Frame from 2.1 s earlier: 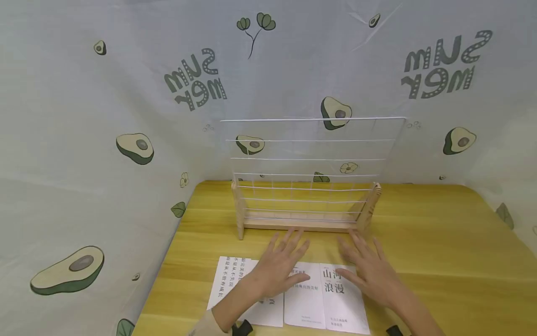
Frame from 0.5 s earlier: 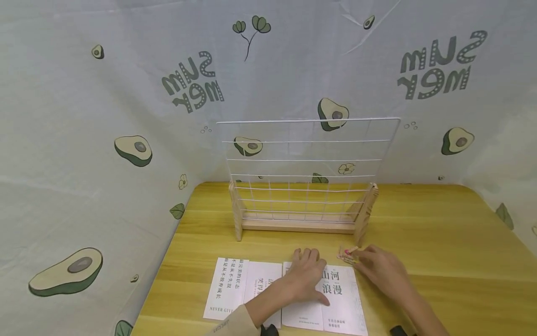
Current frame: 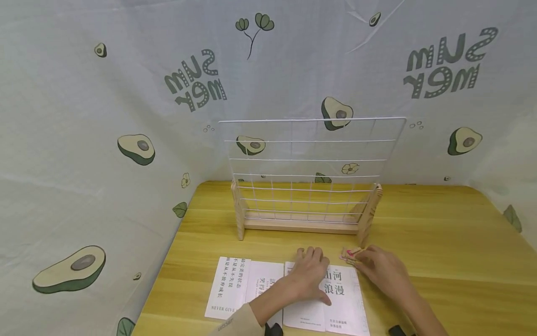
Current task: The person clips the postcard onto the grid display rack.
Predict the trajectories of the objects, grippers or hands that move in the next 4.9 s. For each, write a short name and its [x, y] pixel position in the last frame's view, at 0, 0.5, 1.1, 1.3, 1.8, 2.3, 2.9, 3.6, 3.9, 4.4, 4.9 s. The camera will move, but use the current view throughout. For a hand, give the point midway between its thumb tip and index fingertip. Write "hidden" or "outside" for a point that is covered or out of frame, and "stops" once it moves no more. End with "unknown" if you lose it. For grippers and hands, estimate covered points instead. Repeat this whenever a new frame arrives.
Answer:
white postcard with large 山河浪漫 characters: [344, 301] [344, 301] [344, 303] [345, 302] [339, 292] [321, 282] [293, 256] [271, 216] [268, 198] [254, 169] [258, 155]
wooden clip with yellow heart: [352, 260] [353, 261] [356, 263] [356, 264] [357, 258] [347, 258] [329, 251] [319, 234] [314, 219] [309, 200] [301, 168]
left hand: [339, 289] [341, 287] [342, 278] [341, 276] [334, 261] [316, 255] [287, 233] [266, 196] [259, 179] [244, 151] [246, 135]
right hand: [367, 266] [369, 268] [375, 269] [375, 269] [370, 262] [365, 256] [343, 253] [336, 236] [331, 221] [326, 201] [319, 170]

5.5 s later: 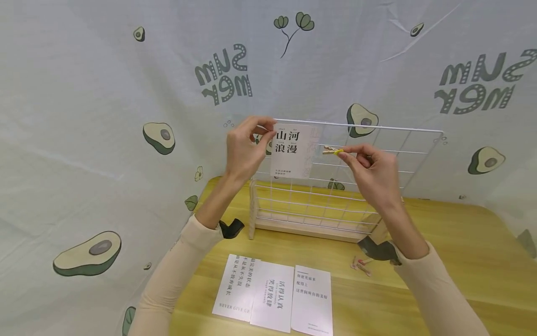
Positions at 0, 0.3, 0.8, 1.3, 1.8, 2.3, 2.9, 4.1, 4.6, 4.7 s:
left hand: [285, 127] [285, 123] [284, 133] [284, 133] [285, 129] [283, 132] [278, 183] [309, 274] [312, 281] [312, 281]
right hand: [351, 154] [351, 147] [343, 145] [342, 144] [343, 144] [351, 145] [380, 191] [378, 271] [378, 278] [377, 279]

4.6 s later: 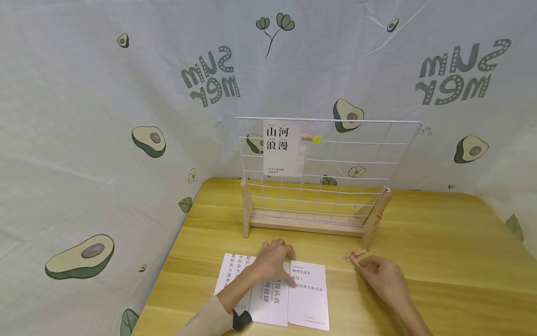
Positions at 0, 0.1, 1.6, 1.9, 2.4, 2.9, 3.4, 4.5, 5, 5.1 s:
white postcard with three lines of small text: [308, 294] [308, 294] [310, 300] [312, 304] [313, 300] [313, 291] [311, 278] [327, 220] [338, 191] [340, 185]
wooden clip with light pink heart: [355, 261] [355, 262] [338, 272] [338, 272] [336, 270] [338, 271] [336, 274] [355, 235] [359, 237] [359, 237]
left hand: [306, 275] [305, 276] [305, 278] [307, 283] [310, 274] [308, 261] [308, 249] [320, 198] [334, 167] [336, 161]
right hand: [369, 269] [368, 269] [351, 272] [351, 272] [352, 271] [352, 271] [350, 272] [371, 241] [375, 241] [376, 241]

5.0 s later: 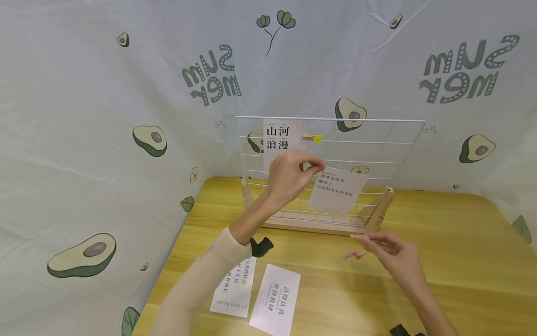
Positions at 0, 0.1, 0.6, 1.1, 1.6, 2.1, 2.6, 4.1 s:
white postcard with three lines of small text: [338, 191] [340, 185] [346, 167] [354, 156] [358, 150] stops
wooden clip with light pink heart: [360, 237] [360, 237] [375, 210] [392, 177] [396, 161] [400, 146] [390, 142] [395, 140]
left hand: [335, 167] [337, 161] [344, 139] [351, 129] [353, 123] [354, 121] [353, 121] [314, 214]
right hand: [376, 242] [377, 242] [390, 215] [411, 182] [418, 164] [422, 149] [411, 145] [378, 225]

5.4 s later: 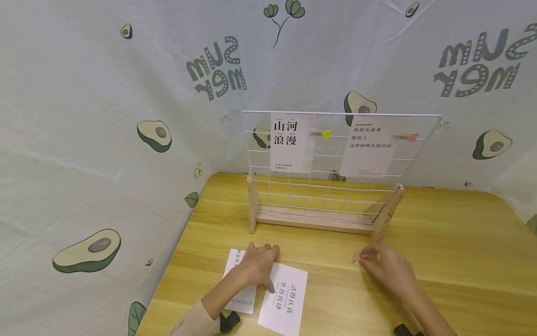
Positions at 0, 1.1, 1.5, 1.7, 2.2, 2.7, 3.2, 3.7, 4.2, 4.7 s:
white postcard with green 活得认真 text: [284, 299] [292, 264] [296, 239] [294, 223] [291, 203] [290, 200] stops
wooden clip with magenta heart: [366, 256] [366, 253] [365, 252] [363, 252] [361, 250] [357, 242] [352, 233] [339, 214] [326, 194] [319, 187]
left hand: [286, 280] [281, 243] [277, 230] [275, 223] [271, 212] [272, 211] stops
right hand: [373, 261] [379, 255] [378, 254] [378, 253] [375, 252] [371, 245] [365, 237] [352, 217] [343, 201] [332, 191]

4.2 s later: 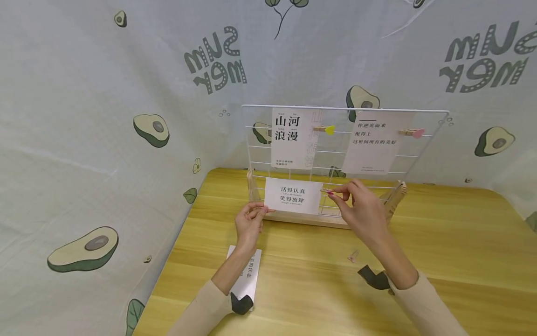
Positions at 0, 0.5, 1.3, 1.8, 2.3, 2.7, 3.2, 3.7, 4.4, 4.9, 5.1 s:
wooden clip with magenta heart: [328, 191] [321, 185] [317, 183] [315, 182] stops
left hand: [275, 207] [275, 207] [276, 206] [276, 206] [277, 203] [279, 203] [278, 206] [260, 242] [248, 263] [252, 267] [254, 265]
right hand: [345, 198] [334, 188] [330, 184] [328, 182] [328, 182] [326, 181] [335, 185] [362, 240] [364, 258] stops

